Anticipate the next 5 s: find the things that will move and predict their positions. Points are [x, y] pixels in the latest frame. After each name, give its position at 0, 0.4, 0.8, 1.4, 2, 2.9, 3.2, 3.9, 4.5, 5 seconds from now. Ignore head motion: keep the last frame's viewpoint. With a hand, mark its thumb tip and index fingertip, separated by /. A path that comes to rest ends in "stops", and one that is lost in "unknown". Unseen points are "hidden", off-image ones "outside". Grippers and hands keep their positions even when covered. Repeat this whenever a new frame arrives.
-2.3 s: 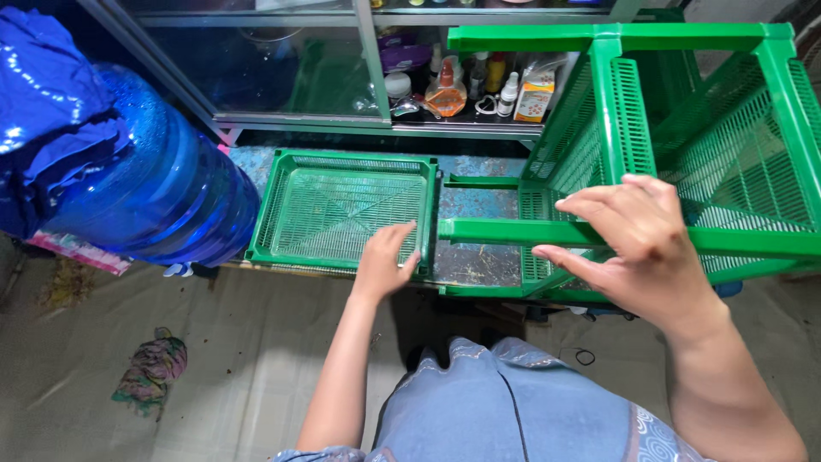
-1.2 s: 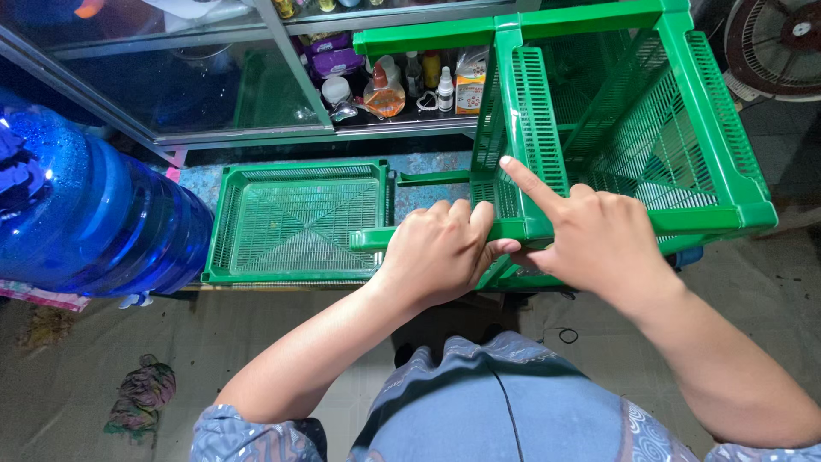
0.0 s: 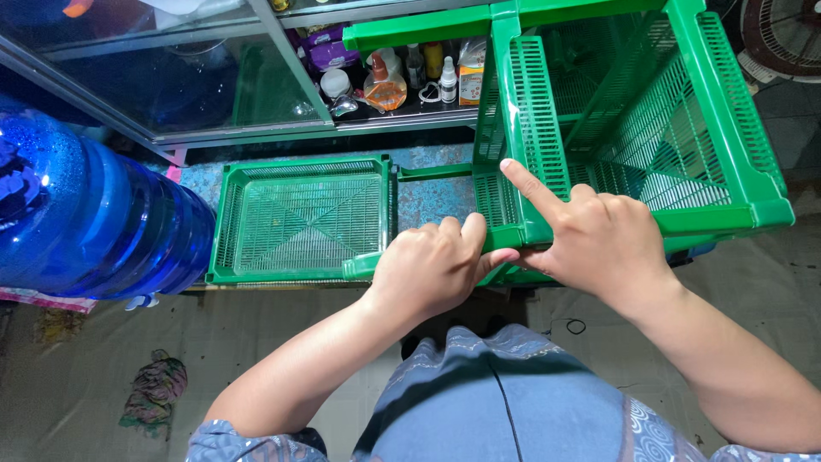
green plastic basket rack: [593, 136] [584, 137] [584, 137] [588, 136] [594, 138] [582, 134] [597, 131] [612, 124] stops
green plastic rack leg: [436, 252] [433, 233] [431, 241] [433, 231] [437, 248] [434, 249] [418, 226] [402, 236] [435, 229] [417, 224]
left hand: [513, 257]/[460, 247] [503, 255]/[456, 233] [504, 257]/[456, 239] [500, 257]/[457, 233] [506, 255]/[460, 242] [502, 265]/[461, 246] [468, 268]/[446, 234] [421, 252]/[413, 231] [418, 227]/[420, 218] [376, 249]/[371, 238]
right hand: [498, 264]/[507, 161] [502, 268]/[500, 167] [499, 269]/[502, 164] [499, 269]/[505, 168] [503, 267]/[509, 161] [508, 277]/[504, 173] [530, 244]/[521, 164] [520, 229]/[524, 145] [527, 223]/[569, 159] [475, 263]/[474, 238]

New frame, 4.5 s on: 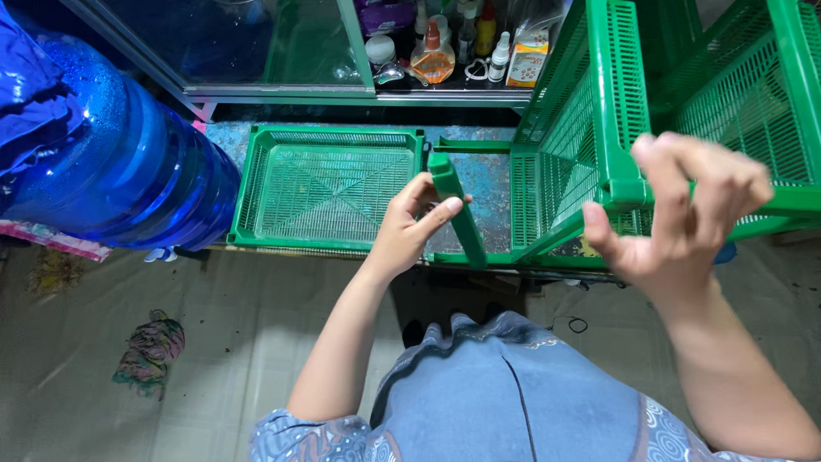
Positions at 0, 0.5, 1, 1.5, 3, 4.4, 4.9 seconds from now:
green plastic rack leg: [458, 210] [436, 205] [460, 212] [451, 199] [308, 176] [281, 175] [278, 175]
left hand: [457, 202]/[457, 193] [404, 221]/[399, 211] [448, 256]/[430, 235] [414, 255]/[413, 235] [279, 211]/[275, 205] [275, 187]/[263, 178] [322, 117]/[305, 87]
right hand: [580, 206]/[638, 142] [507, 245]/[507, 220] [467, 205]/[468, 184] [447, 197]/[450, 168] [348, 229]/[344, 217] [353, 220]/[350, 204] [386, 187]/[381, 148]

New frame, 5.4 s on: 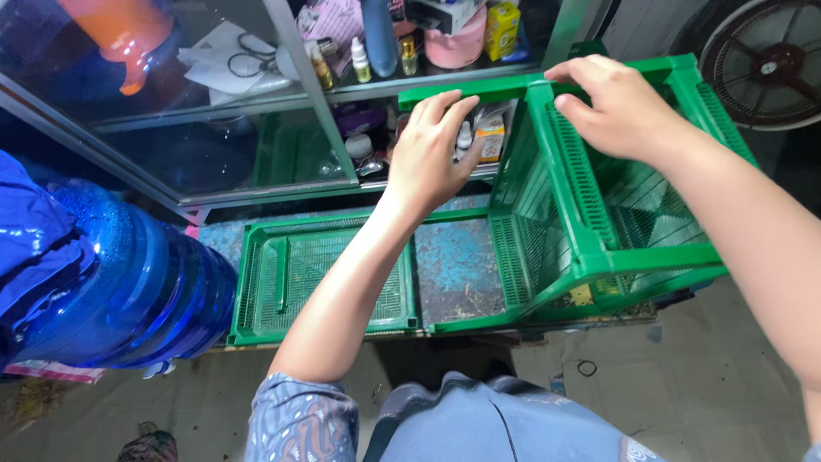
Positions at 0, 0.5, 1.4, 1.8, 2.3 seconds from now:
green plastic rack leg: [464, 92] [460, 94] [457, 93] [455, 114] [435, 105]
left hand: [479, 142]/[469, 100] [516, 74]/[495, 82] [512, 72]/[490, 91] [511, 77]/[490, 104] [484, 80]/[466, 100]
right hand: [559, 101]/[553, 75] [534, 73]/[538, 78] [530, 83]/[536, 86] stops

